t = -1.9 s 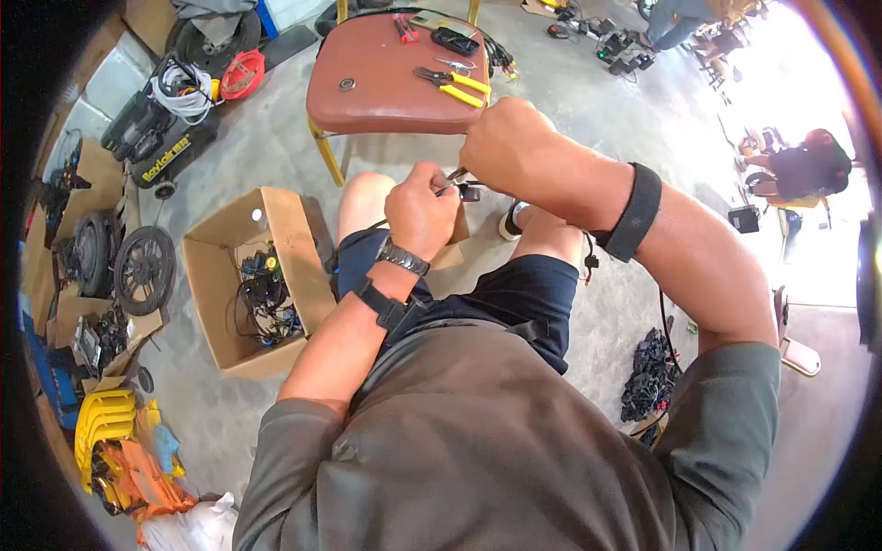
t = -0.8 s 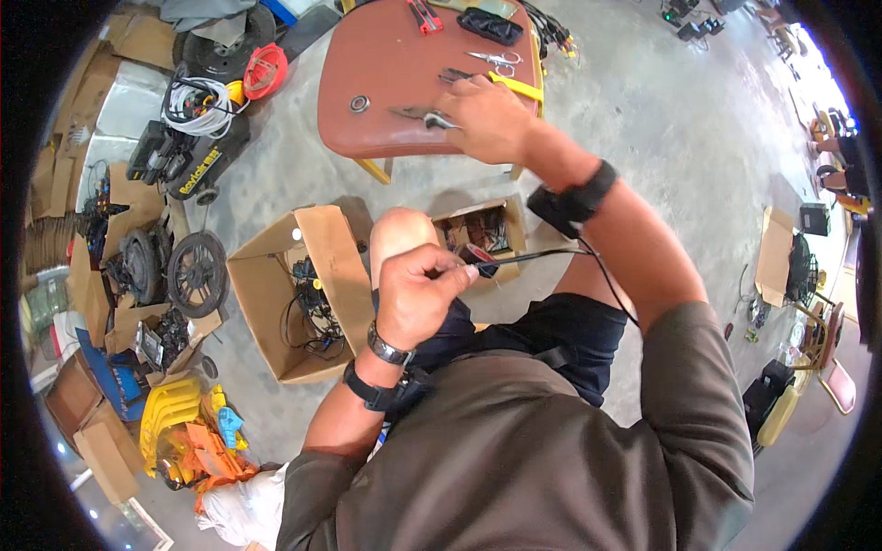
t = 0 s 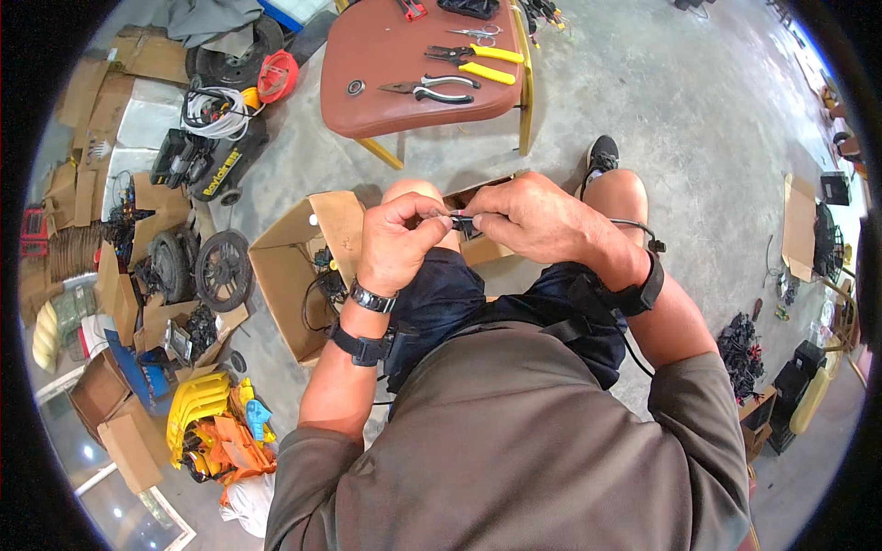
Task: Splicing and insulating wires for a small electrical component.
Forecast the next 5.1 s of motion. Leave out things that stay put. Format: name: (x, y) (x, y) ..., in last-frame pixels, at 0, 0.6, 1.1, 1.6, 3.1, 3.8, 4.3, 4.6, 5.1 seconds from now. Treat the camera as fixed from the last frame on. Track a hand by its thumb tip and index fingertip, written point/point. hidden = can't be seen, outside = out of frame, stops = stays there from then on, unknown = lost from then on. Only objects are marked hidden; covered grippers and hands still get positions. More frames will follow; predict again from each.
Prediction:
grey-and-black needle-nose pliers: (429, 90) (429, 90) (429, 90) (429, 90) (419, 91) (518, 140) (480, 192) (494, 173) (484, 189)
black electrical cable: (459, 218) (462, 214) (465, 209) (472, 204) (477, 192) (463, 215) (465, 229) stops
roll of black electrical tape: (467, 227) (473, 227) (471, 221) (480, 221) (476, 204) (469, 224) (475, 238) stops
left hand: (447, 224)/(446, 218) (450, 221)/(448, 214) (452, 221)/(450, 195) (460, 210)/(456, 170) (468, 193)/(470, 186) (458, 222)/(462, 209) (460, 236)/(463, 224) stops
right hand: (485, 222)/(478, 218) (490, 215)/(487, 229) (493, 206)/(495, 219) (501, 205)/(500, 221) (456, 104)/(444, 82) (535, 170)/(517, 155) (517, 185)/(477, 163) (527, 186)/(494, 158) (524, 174)/(485, 157)

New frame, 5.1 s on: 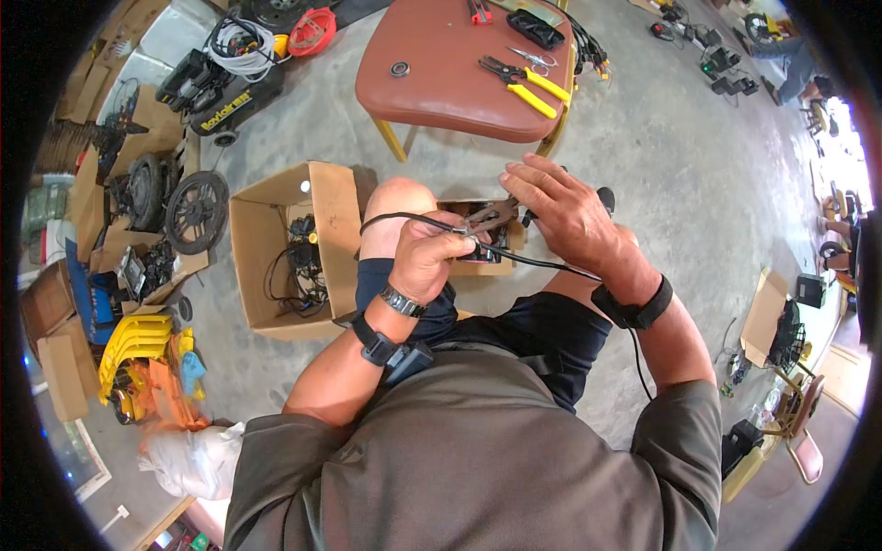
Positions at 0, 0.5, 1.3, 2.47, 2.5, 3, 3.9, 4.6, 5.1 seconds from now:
grey-and-black needle-nose pliers: (507, 211) (502, 216) (521, 198) (555, 224) (555, 224) (555, 239) (520, 210) (454, 195) (487, 191)
black electrical cable: (473, 238) (470, 244) (498, 204) (477, 229) (477, 230) (475, 231) (467, 231) (460, 226) (469, 228)
roll of black electrical tape: (478, 252) (477, 256) (497, 235) (475, 252) stops
left hand: (465, 242)/(475, 234) (466, 251)/(477, 240) (494, 206)/(496, 204) (469, 230)/(474, 224) (468, 231)/(472, 225) (467, 229)/(472, 225) stops
right hand: (541, 207)/(513, 180) (529, 210)/(503, 188) (563, 205)/(562, 198) (543, 240)/(542, 225) (543, 240)/(544, 227) (545, 269)/(546, 238) (532, 232)/(524, 205) (476, 217)/(453, 197) (496, 214)/(487, 181)

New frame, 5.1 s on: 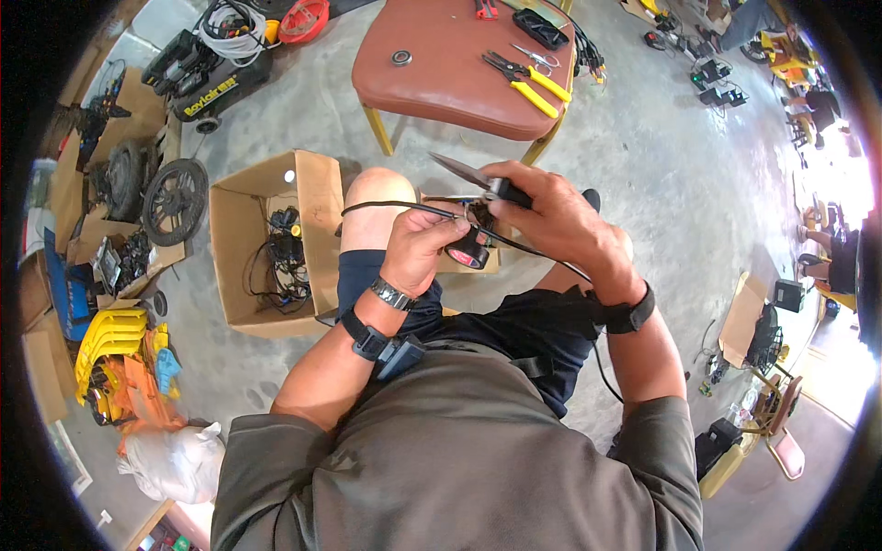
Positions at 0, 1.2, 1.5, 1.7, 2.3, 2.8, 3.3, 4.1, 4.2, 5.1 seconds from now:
grey-and-black needle-nose pliers: (493, 186) (499, 208) (501, 208) (501, 207) (519, 204) (529, 218) (575, 228) (540, 235) (539, 233) (488, 286)
black electrical cable: (467, 223) (466, 229) (465, 227) (465, 226) (481, 201) (488, 192) (486, 207) (458, 222) (458, 219) (465, 210)
roll of black electrical tape: (467, 252) (467, 258) (466, 257) (466, 257) (477, 240) (489, 238) (477, 231) (476, 210) (475, 205) (466, 219)
left hand: (461, 221)/(470, 219) (457, 224)/(467, 223) (456, 222)/(466, 222) (458, 222)/(468, 222) (475, 199)/(484, 200) (488, 192)/(496, 195) (471, 205)/(478, 202) (421, 220)/(424, 206) (431, 220)/(434, 205) (453, 205)/(466, 202)
right hand: (499, 210)/(491, 176) (536, 211)/(513, 191) (538, 211)/(514, 192) (537, 211)/(516, 191) (549, 225)/(553, 215) (554, 253)/(559, 242) (575, 257)/(582, 231) (539, 260)/(543, 230) (539, 259)/(543, 228) (493, 310)/(490, 294)

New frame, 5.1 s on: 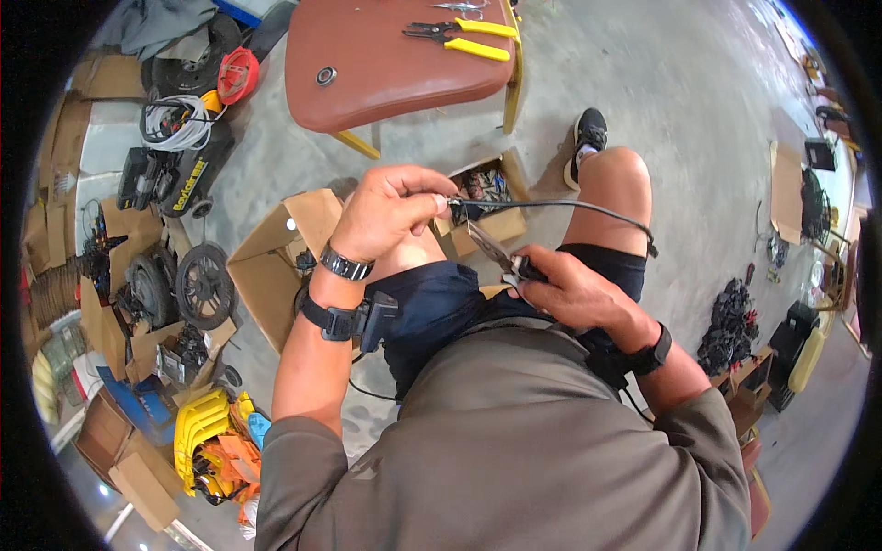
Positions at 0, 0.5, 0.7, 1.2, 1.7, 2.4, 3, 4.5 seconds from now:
grey-and-black needle-nose pliers: (511, 264) (503, 254) (505, 253) (509, 248) (505, 251) (594, 219) (377, 63) (396, 59)
yellow-handled wire strippers: (459, 36) (459, 36) (459, 36) (459, 36) (459, 36) (459, 36) (459, 36) (533, 264)
black electrical cable: (455, 201) (462, 201) (465, 197) (475, 194) (472, 193) (461, 210) (470, 217) (468, 179)
roll of black electrical tape: (459, 209) (464, 207) (472, 185) (474, 179) (476, 183) (462, 196) (473, 200) (478, 185)
left hand: (440, 202)/(452, 192) (449, 202)/(453, 187) (458, 201)/(457, 182) (464, 199)/(462, 167) (457, 198)/(458, 163) (451, 214)/(447, 179) (457, 225)/(456, 208) (451, 179)/(453, 174)
right hand: (524, 287)/(517, 270) (503, 274)/(510, 262) (503, 273)/(508, 266) (505, 270)/(510, 268) (504, 267)/(507, 269) (594, 247)/(575, 216) (403, 80)/(393, 63) (544, 294)/(537, 284)

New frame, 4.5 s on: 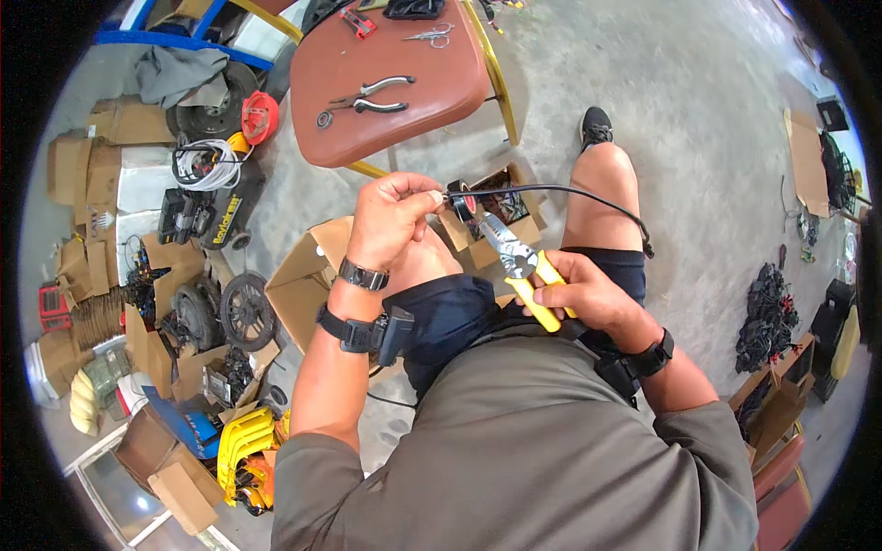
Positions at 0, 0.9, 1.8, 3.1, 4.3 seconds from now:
yellow-handled wire strippers: (521, 267) (489, 251) (501, 241) (503, 236) (425, 62)
black electrical cable: (452, 194) (457, 192) (462, 190) (463, 192) (456, 237)
roll of black electrical tape: (462, 198) (467, 201) (467, 196) (464, 187) (455, 217)
left hand: (435, 197)/(438, 192) (444, 192)/(447, 181) (450, 195)/(449, 174) (453, 196)/(449, 173) (447, 247)/(447, 233)
right hand: (535, 295)/(529, 287) (500, 289)/(494, 266) (508, 275)/(513, 249) (508, 265)/(519, 250) (457, 138)/(454, 126)

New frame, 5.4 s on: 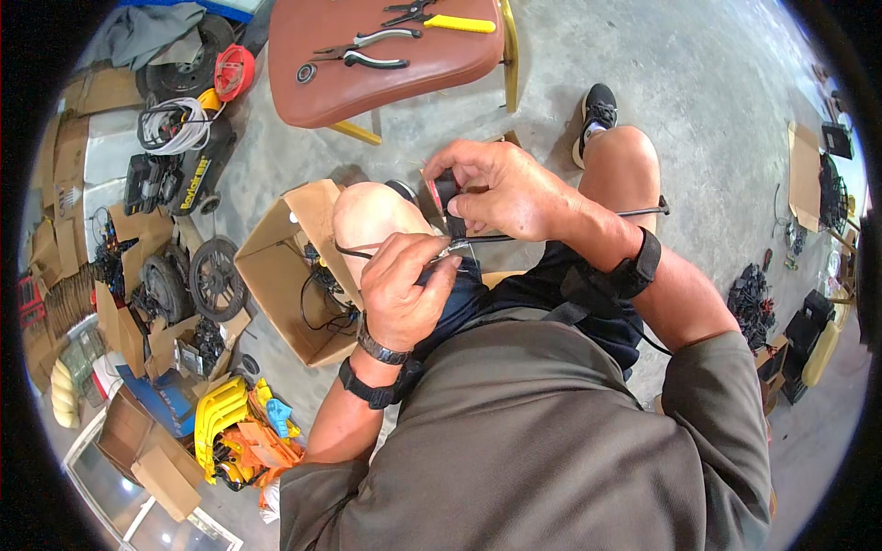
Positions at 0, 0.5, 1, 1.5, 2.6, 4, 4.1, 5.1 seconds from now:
black electrical cable: (462, 242) (459, 234) (453, 227) (441, 220) (469, 220) (459, 228) (461, 222) (467, 222)
roll of black electrical tape: (442, 191) (432, 177) (439, 187) (461, 206) (456, 266) hidden hidden (497, 241)
left hand: (448, 257)/(444, 246) (452, 243)/(443, 238) (454, 235)/(451, 234) (453, 224)/(457, 212) (450, 227)/(452, 209) (454, 238)/(459, 219) (461, 236)/(463, 217) (438, 224)/(442, 204)
right hand: (458, 211)/(433, 185) (458, 201)/(425, 158) (464, 212)/(435, 166) (487, 236)/(459, 186) (488, 303)/(459, 295) (468, 243)/(475, 229) (476, 235)/(478, 221) (510, 211)/(499, 217)

